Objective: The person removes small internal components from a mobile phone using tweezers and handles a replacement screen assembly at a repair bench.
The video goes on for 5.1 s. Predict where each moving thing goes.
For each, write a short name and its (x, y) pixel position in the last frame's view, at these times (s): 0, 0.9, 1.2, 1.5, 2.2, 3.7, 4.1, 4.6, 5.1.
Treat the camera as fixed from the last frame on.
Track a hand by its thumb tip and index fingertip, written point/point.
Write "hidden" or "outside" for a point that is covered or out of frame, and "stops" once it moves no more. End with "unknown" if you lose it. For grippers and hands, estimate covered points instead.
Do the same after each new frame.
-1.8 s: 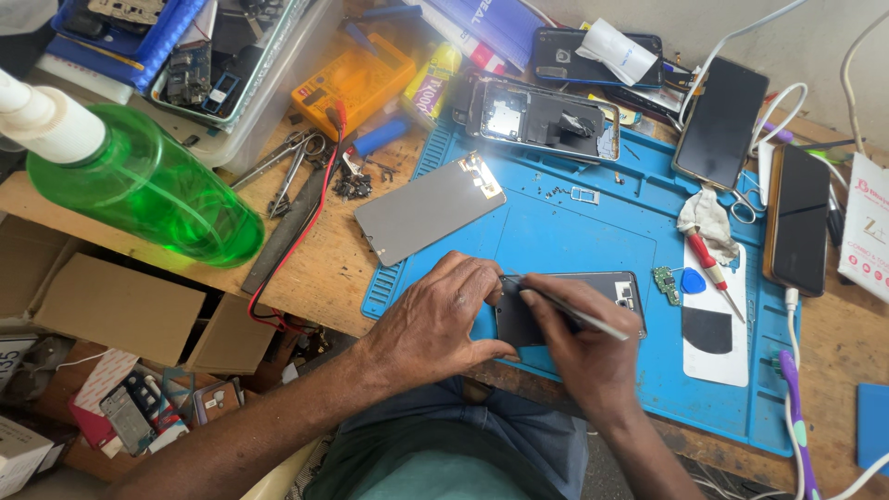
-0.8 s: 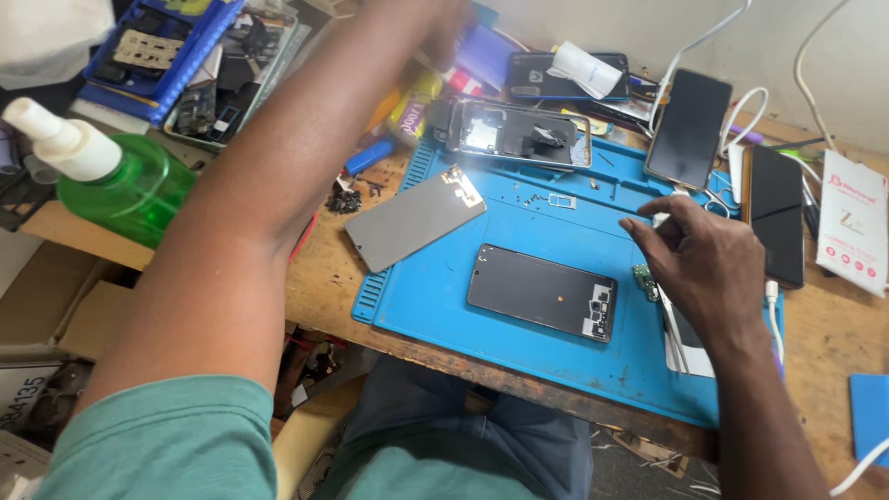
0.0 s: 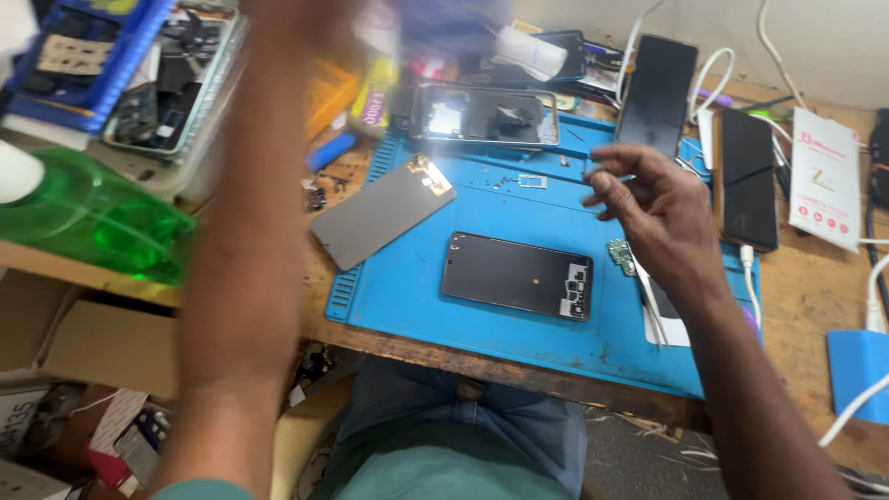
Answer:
blue screen packaging sleeve: (442, 31) (533, 71) (522, 112) (531, 118) (345, 76) (349, 85) stops
black JK REAL replacement screen: hidden hidden hidden hidden (627, 64) (728, 60) (592, 143) (558, 145) (554, 161)
opened phone body: (517, 275) (517, 275) (517, 275) (517, 275) (517, 275) (509, 255) (494, 189) (501, 146) (474, 160)
left hand: outside (553, 107)/(533, 18) (588, 143)/(603, 56) (578, 144)/(628, 82) (464, 101)/outside (458, 271)/(500, 189) (476, 130)/(492, 69) (440, 80)/(515, 84) (404, 102)/(499, 113)
right hand: (599, 179)/(599, 154) (622, 129)/(625, 109) (592, 154)/(597, 140) (589, 154)/(589, 147) (718, 91)/(693, 100) (687, 91)/(657, 85) (588, 182)/(569, 179) (564, 183)/(549, 185) (553, 204)/(541, 193)

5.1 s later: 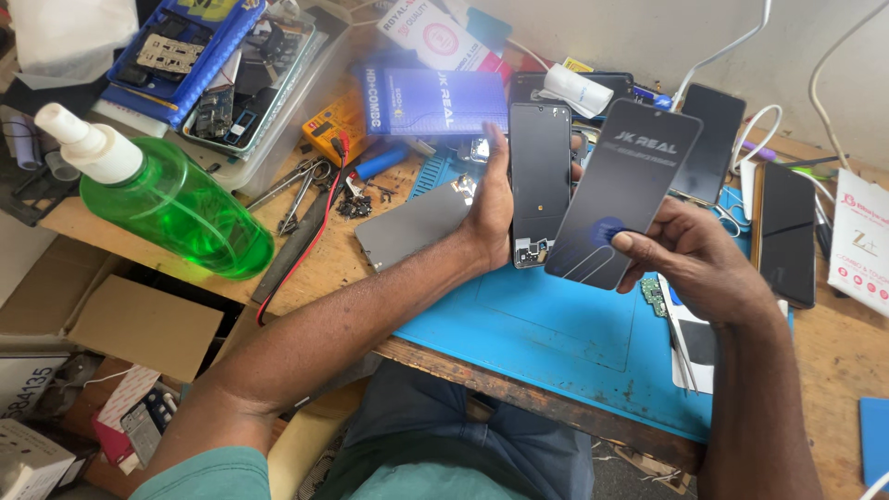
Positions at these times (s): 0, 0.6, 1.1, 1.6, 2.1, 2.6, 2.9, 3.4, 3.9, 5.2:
black JK REAL replacement screen: (624, 194) (596, 207) (593, 209) (578, 202) (565, 201) (549, 190) (546, 183) (536, 173) (556, 166) hidden
opened phone body: (540, 183) (547, 187) (547, 189) (544, 186) hidden hidden hidden hidden hidden (522, 164)
left hand: (485, 122)/(574, 142) (523, 138)/(569, 150) (527, 141)/(566, 147) (522, 141)/(597, 166) (510, 139)/(588, 164) (491, 124)/(574, 142) (486, 119)/(569, 136) (471, 112)/(559, 115) (553, 144)/(553, 114) (458, 136)/(557, 139)
right hand: (617, 236)/(604, 223) (597, 244)/(590, 235) (595, 246)/(588, 236) (586, 240)/(581, 207) (562, 243)/(600, 170) (548, 292)/(568, 197) (542, 277)/(568, 180) (574, 232)/(560, 206) (578, 229)/(575, 202) (582, 234)/(596, 205)

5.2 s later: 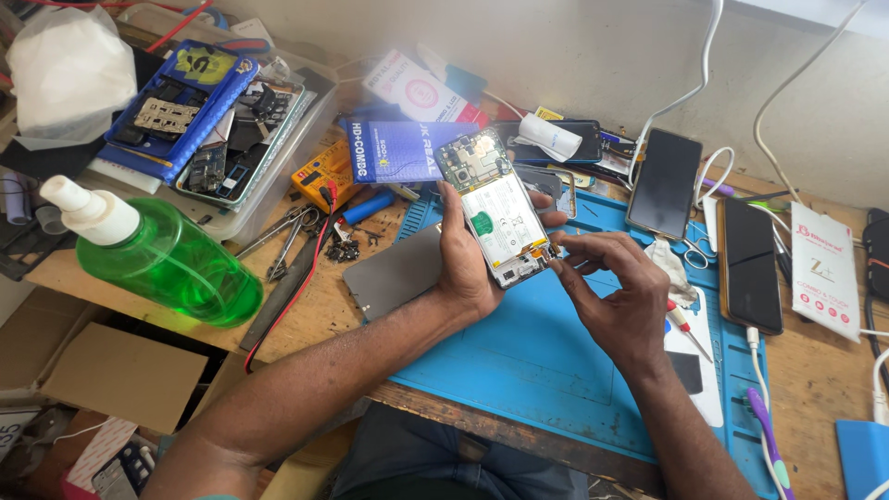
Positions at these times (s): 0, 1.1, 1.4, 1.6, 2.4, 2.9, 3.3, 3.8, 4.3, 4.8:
left hand: (436, 183)/(526, 183) (431, 184)/(508, 178) (434, 185)/(507, 178) (433, 186)/(510, 180) (437, 183)/(520, 174) stops
right hand: (554, 267)/(564, 241) (553, 263)/(553, 245) (546, 272)/(543, 255) (544, 276)/(540, 256) (548, 274)/(554, 249) (547, 274)/(552, 252) (545, 273)/(547, 248) (538, 277)/(534, 251) (535, 285)/(534, 256) (546, 281)/(532, 255)

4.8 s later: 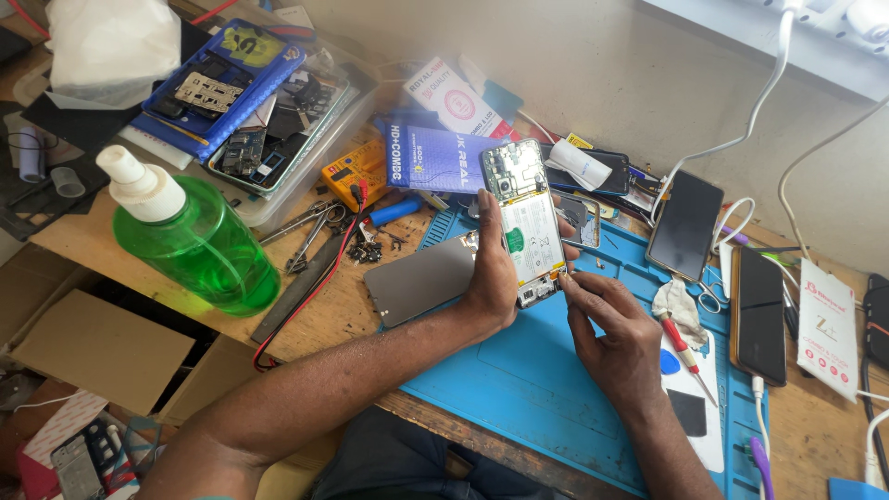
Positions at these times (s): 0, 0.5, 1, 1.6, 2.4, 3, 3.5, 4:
opened phone body: (526, 222) (527, 224) (530, 226) (537, 228) (577, 276) stops
left hand: (477, 196)/(555, 200) (480, 197)/(558, 203) (479, 192)/(564, 200) (483, 198)/(573, 208) (546, 235)/(605, 262) (546, 234)/(593, 252) (549, 231)/(609, 265) (564, 237)/(605, 260)
right hand: (568, 304)/(560, 277) (568, 304)/(558, 283) (587, 285)/(590, 264) (574, 291)/(584, 260) (612, 287)/(618, 251) (612, 292)/(608, 256) stops

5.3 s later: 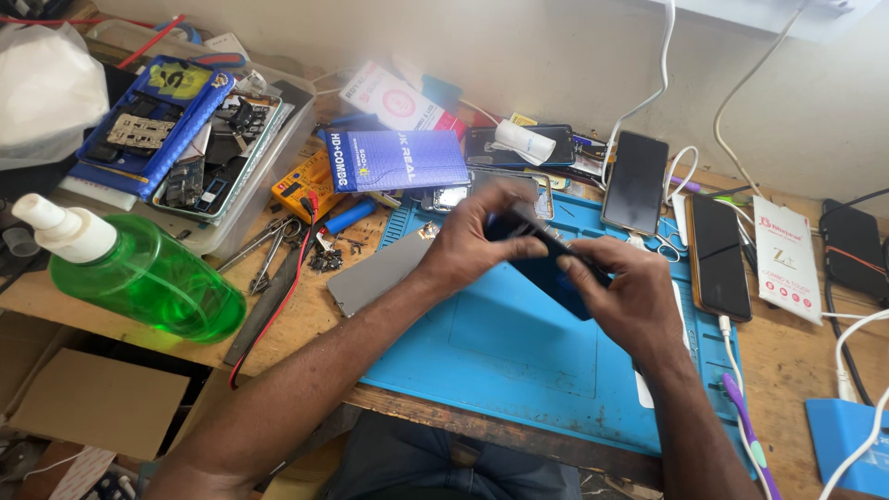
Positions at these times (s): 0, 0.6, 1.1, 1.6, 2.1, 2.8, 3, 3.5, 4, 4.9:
black JK REAL replacement screen: (551, 261) (514, 251) (513, 258) (516, 256) (516, 254) (516, 256) (516, 258) (514, 258) (513, 257) (531, 241)
opened phone body: (545, 243) (516, 254) (517, 261) (519, 258) (520, 256) (520, 259) (520, 260) (517, 261) (514, 258) (530, 242)
left hand: (541, 251)/(534, 211) (530, 230)/(529, 213) (530, 233)/(536, 215) (533, 233)/(537, 214) (533, 234)/(537, 217) (537, 234)/(535, 216) (537, 234)/(535, 218) (535, 236)/(531, 221) (541, 235)/(533, 214) (561, 224)/(550, 200)
right hand: (563, 265)/(565, 248) (563, 248)/(550, 244) (553, 258)/(546, 258) (554, 258)/(547, 256) (554, 257)/(548, 255) (555, 260)/(547, 256) (554, 262)/(545, 259) (553, 262)/(544, 260) (554, 260)/(540, 259) (571, 246)/(558, 244)

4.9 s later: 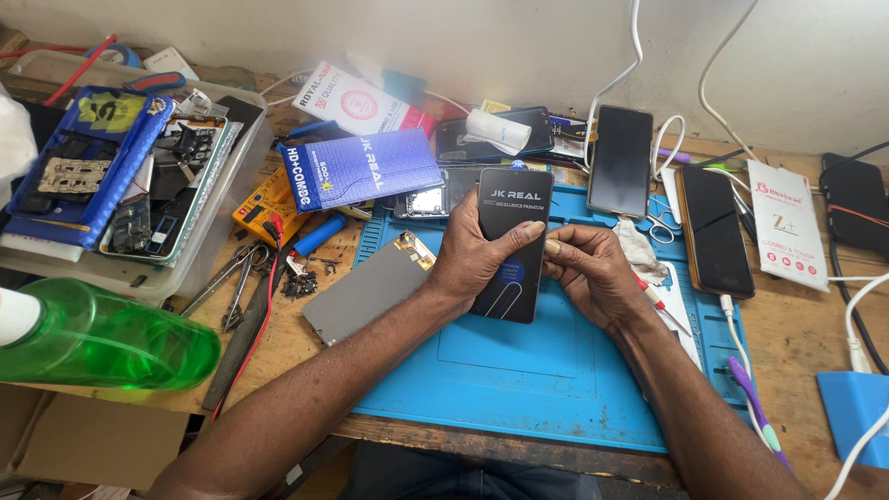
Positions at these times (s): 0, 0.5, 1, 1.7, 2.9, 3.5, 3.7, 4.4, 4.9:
black JK REAL replacement screen: (510, 244) (512, 246) (502, 229) (529, 217) (534, 245) (602, 196) (598, 198) (589, 203) (584, 205)
opened phone body: (510, 246) (512, 248) (502, 231) (529, 218) (534, 247) (602, 197) (598, 199) (589, 205) (584, 206)
left hand: (538, 226)/(525, 199) (539, 229)/(525, 199) (511, 193)/(509, 173) (515, 212)/(517, 203) (516, 213)/(521, 199) (437, 245)/(442, 244) (452, 243)/(455, 246) (500, 271)/(465, 252) (457, 251)/(448, 243)
right hand: (554, 244)/(541, 242) (554, 248)/(540, 246) (532, 256)/(525, 236) (542, 250)/(540, 231) (555, 247)/(551, 238) (626, 199)/(621, 185) (624, 202)/(619, 186) (613, 207)/(608, 188) (609, 206)/(604, 188)

